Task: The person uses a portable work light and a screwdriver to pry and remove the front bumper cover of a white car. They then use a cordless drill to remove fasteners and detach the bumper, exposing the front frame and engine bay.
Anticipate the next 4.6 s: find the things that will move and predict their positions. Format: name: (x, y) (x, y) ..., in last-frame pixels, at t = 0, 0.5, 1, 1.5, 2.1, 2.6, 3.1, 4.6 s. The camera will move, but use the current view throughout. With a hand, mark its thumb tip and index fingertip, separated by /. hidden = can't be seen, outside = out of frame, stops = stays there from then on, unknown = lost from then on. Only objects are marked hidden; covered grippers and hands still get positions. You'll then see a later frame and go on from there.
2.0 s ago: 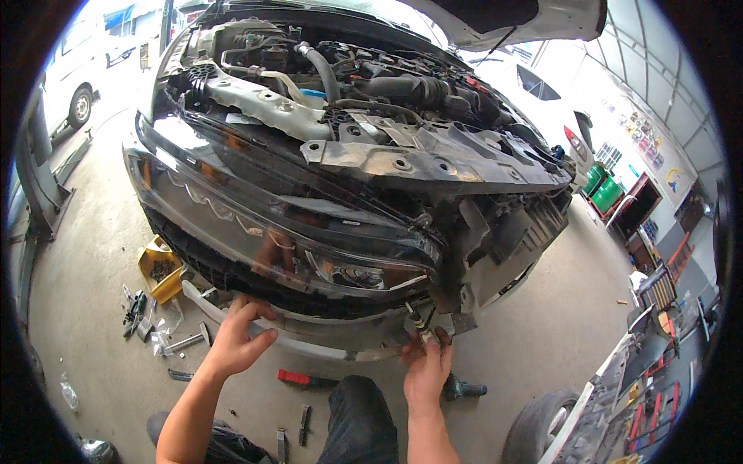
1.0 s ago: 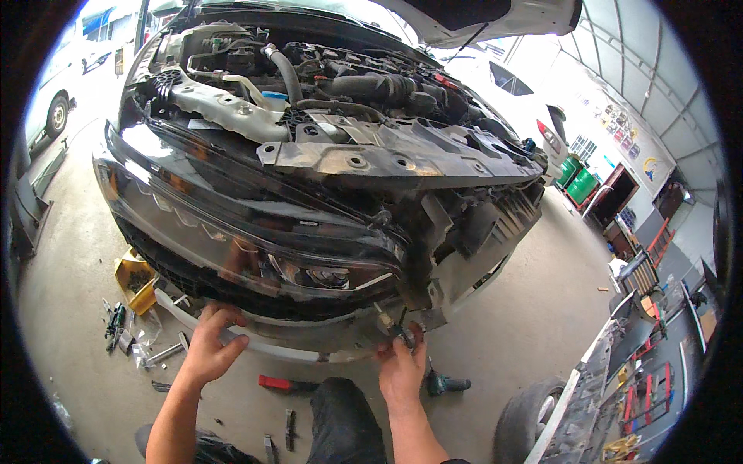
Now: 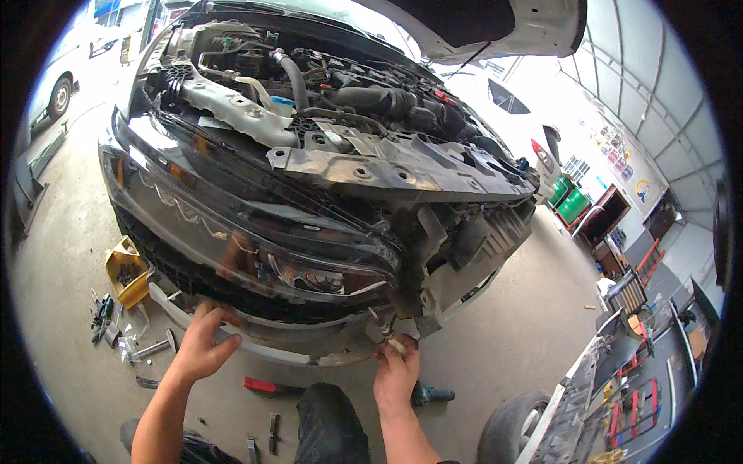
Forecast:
metal socket wrench with extension: (389, 335) (381, 336) (385, 334) (383, 336) (383, 335) (370, 336) (379, 341) (361, 425)
left hand: (236, 342)/(233, 325) (235, 341)/(233, 325) (239, 342)/(237, 326) (236, 343)/(236, 327) (237, 344)/(236, 328) (236, 345)/(235, 328) (237, 346)/(236, 330) (214, 345)/(210, 325)
right hand: (398, 342)/(398, 337) (385, 346)/(387, 338) (396, 346)/(398, 339) (389, 346)/(390, 337) (390, 346)/(393, 338) (376, 346)/(372, 341) (391, 351)/(385, 345) (364, 445)/(359, 445)

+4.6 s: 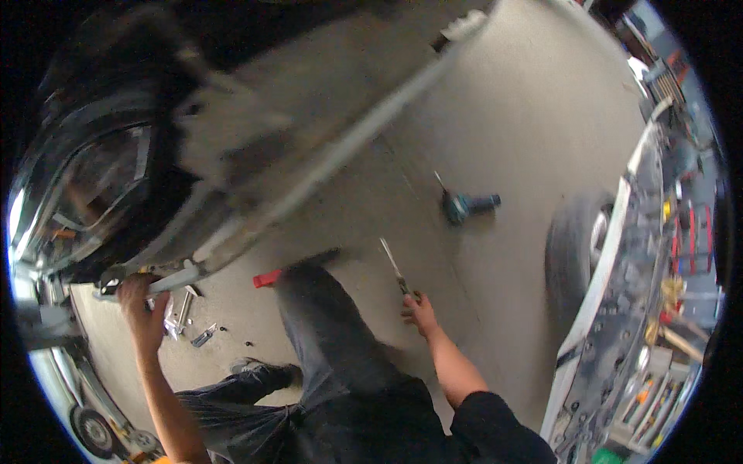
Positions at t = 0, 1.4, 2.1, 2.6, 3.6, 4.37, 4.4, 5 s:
black and red portable work light: (297, 267) (297, 267) (297, 267) (297, 267) (308, 263) (289, 291) (280, 295) (107, 295)
long flexible pickup tool with orange handle: hidden (363, 329) (396, 279) (415, 247) (423, 230) (399, 253) (399, 251) (394, 304)
left hand: (164, 294)/(150, 279) (169, 287)/(153, 272) (177, 287)/(160, 275) (180, 288)/(163, 274) (272, 284)/(263, 268) (270, 341)/(260, 332) (266, 351)/(258, 338) (171, 385)/(158, 347)
right hand: (409, 296)/(407, 296) (404, 368)/(405, 344) (443, 320)/(438, 293) (487, 304)/(478, 272) (460, 288)/(462, 272) (441, 283)/(442, 266) (442, 281)/(443, 265) (428, 340)/(418, 320)

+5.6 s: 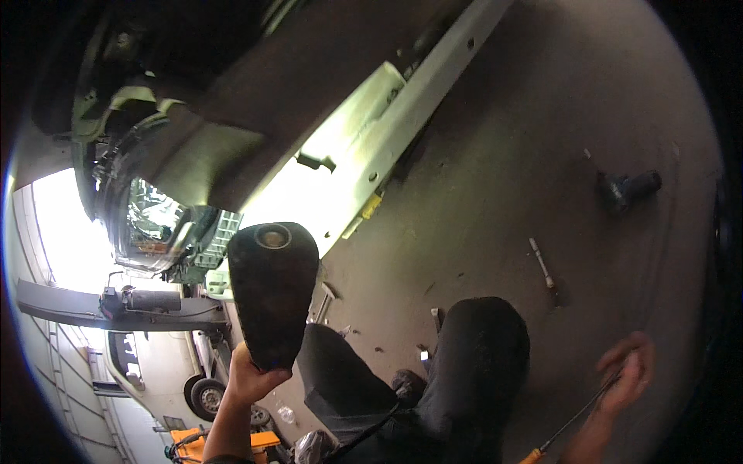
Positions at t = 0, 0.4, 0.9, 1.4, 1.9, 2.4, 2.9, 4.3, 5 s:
black and red portable work light: (273, 299) (241, 292) (266, 292) (312, 294) (283, 298) (307, 292) (311, 295) (316, 309) (323, 304)
long flexible pickup tool with orange handle: (615, 374) (633, 324) (701, 265) (501, 362) (478, 299) (460, 272) (460, 279) (429, 307) (382, 249)
left hand: (290, 371)/(283, 355) (270, 353)/(261, 339) (258, 347)/(258, 320) (279, 345)/(273, 320) (273, 345)/(271, 313) (279, 346)/(277, 316) (278, 344)/(276, 317) (278, 347)/(273, 318) (273, 348)/(271, 316)
right hand: (631, 356)/(630, 335) (628, 316)/(638, 300) (712, 250)/(694, 252) unknown

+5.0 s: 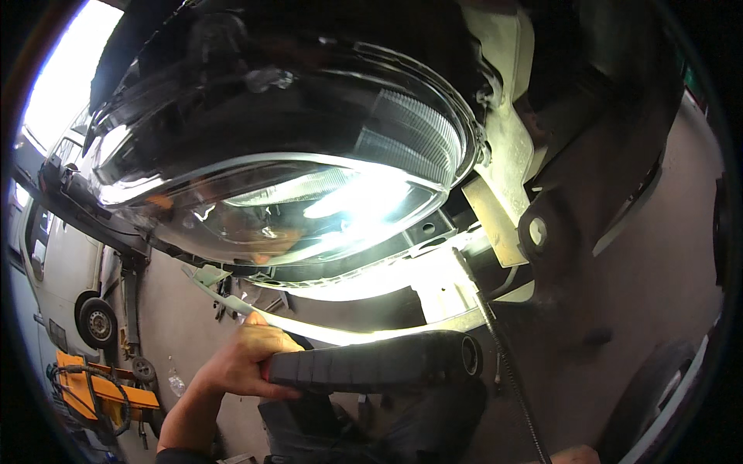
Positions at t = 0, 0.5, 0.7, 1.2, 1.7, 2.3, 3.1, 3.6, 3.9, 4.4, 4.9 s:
black and red portable work light: (366, 363) (371, 364) (371, 366) (370, 359) (374, 364) (368, 350) (321, 314) (315, 317) (337, 362) (393, 355) (366, 335)
long flexible pickup tool with orange handle: (511, 371) (507, 417) (496, 445) (527, 424) (583, 438) (610, 363) (532, 376) outside (575, 449) (512, 391) (475, 384)
left hand: (299, 396)/(301, 358) (301, 393)/(306, 358) (302, 394)/(306, 360) (299, 393)/(306, 359) (296, 389)/(301, 351) (292, 381)/(297, 346) (276, 367)/(275, 336) (268, 377)/(270, 342) (289, 398)/(287, 374) (345, 379)/(347, 359) (321, 364)/(321, 349)
right hand: outside outside outside outside/(523, 448) (568, 356)/(507, 372) (471, 279)/(463, 311) (478, 297)/(477, 299) unknown

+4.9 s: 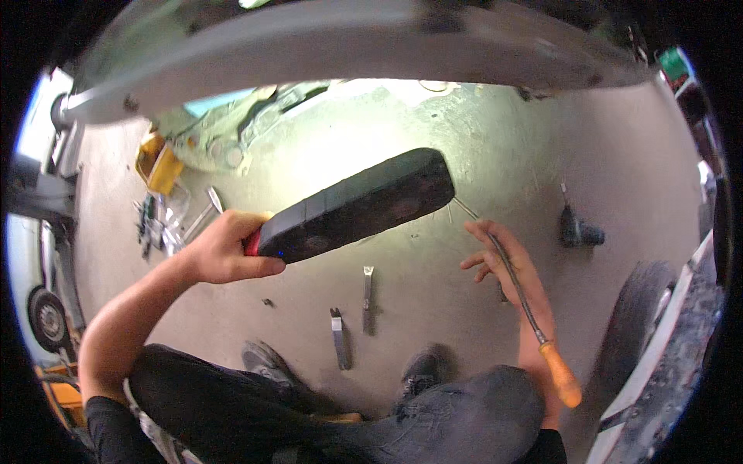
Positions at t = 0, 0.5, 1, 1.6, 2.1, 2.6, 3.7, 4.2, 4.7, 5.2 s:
black and red portable work light: (346, 209) (280, 238) (265, 243) (266, 252) (254, 230) (264, 238) (258, 259) (258, 277) (310, 248) (254, 318)
long flexible pickup tool with orange handle: (511, 273) (451, 282) (370, 285) (334, 298) (287, 273) (254, 252) (276, 305) (295, 362) (511, 315) hidden
left hand: (279, 268)/(274, 246) (242, 291)/(257, 276) (251, 288)/(261, 275) (259, 302)/(280, 287) (249, 281)/(267, 267) (256, 284)/(274, 269) (249, 303)/(268, 283) (247, 316)/(265, 294) (257, 291)/(271, 273) (196, 327)/(212, 299)
right hand: (485, 248)/(476, 227) (413, 239)/(398, 236) (405, 263)/(419, 219) (401, 256)/(404, 245) (342, 275)/(355, 238) (315, 269)/(333, 234) (359, 308)/(379, 272) (413, 346)/(432, 290) (515, 371)/(531, 339) (475, 277)/(478, 261)

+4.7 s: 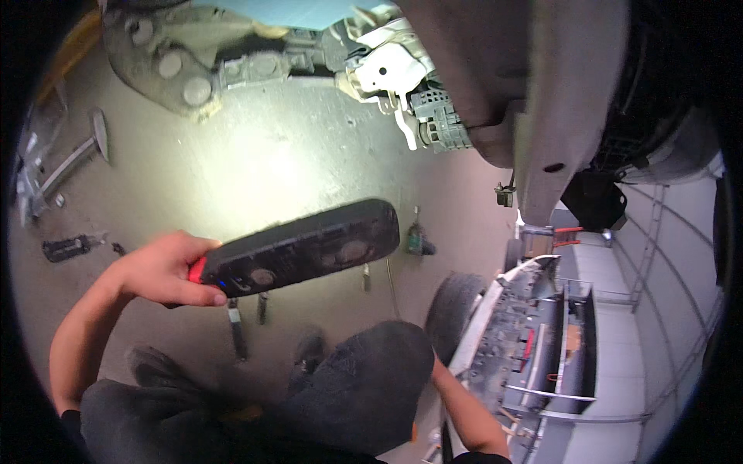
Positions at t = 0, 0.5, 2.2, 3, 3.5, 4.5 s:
black and red portable work light: (296, 249) (414, 364) hidden (405, 318) (288, 271) (275, 269)
long flexible pickup tool with orange handle: (395, 304) hidden (340, 322) stops
teal cordless drill: (418, 240) (418, 240) (418, 240) (418, 240) (418, 240) (400, 249)
left hand: (221, 302)/(220, 274) (259, 391)/(265, 340) unknown
right hand: (401, 344)/(405, 321) (374, 275)/(373, 262) outside/(291, 424) (390, 358)/(399, 339) (297, 294)/(304, 287) (388, 260)/(389, 258)

